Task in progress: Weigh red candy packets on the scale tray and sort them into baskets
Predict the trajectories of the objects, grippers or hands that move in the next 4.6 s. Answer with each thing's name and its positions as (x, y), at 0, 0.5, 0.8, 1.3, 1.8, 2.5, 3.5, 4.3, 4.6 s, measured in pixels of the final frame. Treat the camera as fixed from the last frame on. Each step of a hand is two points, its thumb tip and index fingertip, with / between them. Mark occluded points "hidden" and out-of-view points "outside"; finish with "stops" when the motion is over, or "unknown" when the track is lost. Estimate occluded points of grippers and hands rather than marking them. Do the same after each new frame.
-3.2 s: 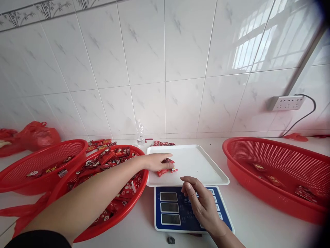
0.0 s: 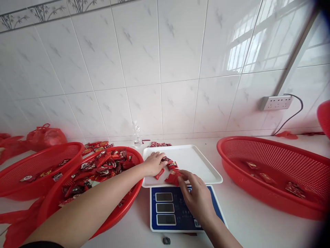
bunch of red candy packets: (170, 172) (168, 169) (169, 170) (164, 173) (164, 173) (156, 171) (163, 171) (160, 170) (164, 169)
left hand: (168, 162)/(167, 157) (172, 166)/(170, 158) (181, 166)/(179, 162) (165, 153)/(166, 160) (183, 240)/(188, 216) (165, 209)/(175, 211) (168, 213)/(177, 210) (168, 213)/(177, 212) (169, 215)/(178, 215)
right hand: (180, 178)/(177, 174) (176, 180)/(174, 170) (177, 179)/(174, 173) (177, 178)/(175, 171) (173, 181)/(170, 174) (161, 160)/(158, 157) (175, 166)/(169, 162) (167, 177)/(162, 159) (175, 179)/(172, 157)

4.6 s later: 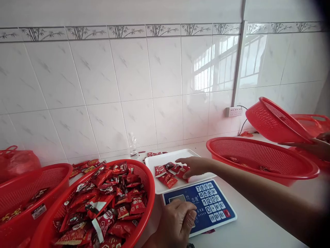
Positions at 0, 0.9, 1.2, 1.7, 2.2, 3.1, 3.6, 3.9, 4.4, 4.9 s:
bunch of red candy packets: (173, 173) (169, 174) (167, 176) (167, 175) (169, 174) (166, 175) (177, 173) stops
small dark red candy packet: hidden hidden hidden hidden (169, 168) (165, 168) (162, 167) (167, 154) (174, 144) (209, 142)
right hand: (185, 180)/(175, 162) (173, 178)/(168, 162) (162, 176)/(160, 165) (163, 180)/(159, 164) (174, 182)/(166, 160) (163, 182)/(157, 168) (162, 168)/(160, 169) (164, 155)/(162, 157) (166, 143)/(166, 146) (201, 140)/(200, 140)

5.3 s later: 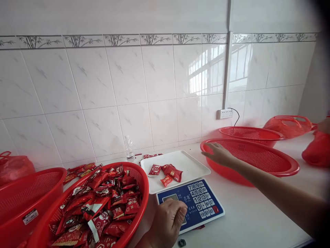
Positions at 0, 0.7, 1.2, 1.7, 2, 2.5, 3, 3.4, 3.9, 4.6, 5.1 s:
bunch of red candy packets: (167, 173) (156, 173) (163, 163) (219, 153) (227, 161) stops
red and white candy packet: (155, 170) (153, 174) (161, 163) hidden hidden hidden hidden hidden hidden hidden hidden
small dark red candy packet: (205, 148) (220, 158) (220, 158) hidden hidden hidden hidden hidden hidden hidden hidden
bunch of red candy packets: hidden hidden hidden hidden hidden hidden hidden (137, 187) (137, 184) (141, 173) (175, 167)
left hand: (183, 207)/(189, 212) (185, 210)/(191, 213) (185, 210)/(190, 213) (185, 209)/(191, 212) (185, 208)/(190, 213) (194, 217)/(195, 216) (128, 193)/(136, 189) (126, 192)/(130, 195) (128, 193)/(130, 190) (126, 164)/(123, 173) (158, 159)/(152, 167)
right hand: (201, 153)/(201, 145) (154, 181)/(150, 172) (161, 164)/(161, 163) (212, 149)/(217, 147) (185, 163)/(184, 158) (172, 182)/(168, 178) (177, 181)/(173, 180) (177, 180)/(174, 181) (176, 180)/(172, 180) (177, 179)/(173, 180) (178, 177)/(173, 178)

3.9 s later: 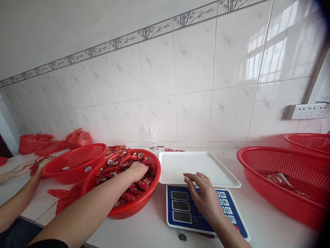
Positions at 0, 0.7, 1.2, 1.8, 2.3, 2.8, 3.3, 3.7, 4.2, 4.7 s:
bunch of red candy packets: (146, 169) (147, 159) (175, 162) (180, 173) (176, 171) stops
small handful of red candy packets: hidden hidden hidden hidden hidden hidden hidden (146, 165) (159, 153) (173, 170)
left hand: (144, 175)/(146, 173) (143, 150)/(140, 157) (173, 153)/(165, 159) (174, 170)/(176, 172) (155, 162)/(155, 164) (152, 182)/(150, 178) (156, 179)/(156, 178) (144, 172)/(147, 168) (164, 161)/(164, 157) (172, 170)/(174, 163)
right hand: (186, 178)/(183, 177) (188, 177)/(184, 177) (189, 175)/(185, 175) (189, 175)/(184, 175) (177, 186)/(175, 173) (182, 180)/(181, 172) (183, 179)/(181, 172) stops

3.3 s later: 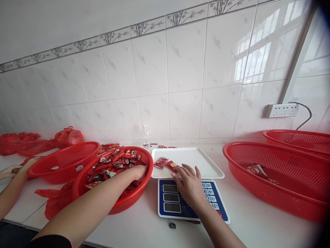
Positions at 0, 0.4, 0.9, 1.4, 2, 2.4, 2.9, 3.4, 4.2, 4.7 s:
small handful of red candy packets: hidden (138, 162) (151, 150) (164, 166) (162, 169) (162, 169) (162, 169) (162, 169) hidden hidden
small red candy packet: hidden hidden hidden hidden hidden hidden hidden (156, 153) (162, 170) (159, 172)
left hand: (149, 175)/(149, 174) (137, 169)/(140, 165) (156, 157)/(156, 153) (164, 165)/(166, 159) (158, 158)/(161, 157) (139, 173)/(141, 171) (137, 166)/(137, 167) (155, 155)/(153, 156) (165, 162)/(164, 165) (143, 182)/(145, 178)
right hand: (173, 173)/(172, 167) (174, 173)/(172, 167) (175, 172)/(172, 168) (175, 172)/(173, 169) (175, 172)/(174, 168) (175, 172)/(173, 168) (175, 172)/(173, 170) (176, 171)/(173, 170) (179, 169)/(176, 165) (178, 170)/(176, 166)

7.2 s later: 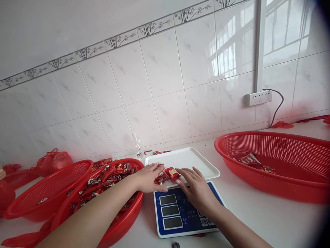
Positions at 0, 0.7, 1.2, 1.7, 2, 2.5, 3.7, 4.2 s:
bunch of red candy packets: (167, 176) (173, 173) (162, 167) (161, 181) (162, 181) (166, 168) (129, 186) hidden
left hand: (169, 191)/(165, 165) (178, 176)/(177, 170) (161, 173)/(165, 172) (150, 190)/(168, 179) (150, 189)/(170, 178) (162, 171)/(166, 169) (128, 190)/(133, 180) (132, 182)/(137, 181)
right hand: (177, 179)/(174, 170) (179, 177)/(175, 171) (180, 177)/(176, 171) (180, 177)/(177, 172) (180, 177)/(177, 172) (180, 177)/(177, 173) (178, 180)/(178, 174) (179, 179)/(177, 176)

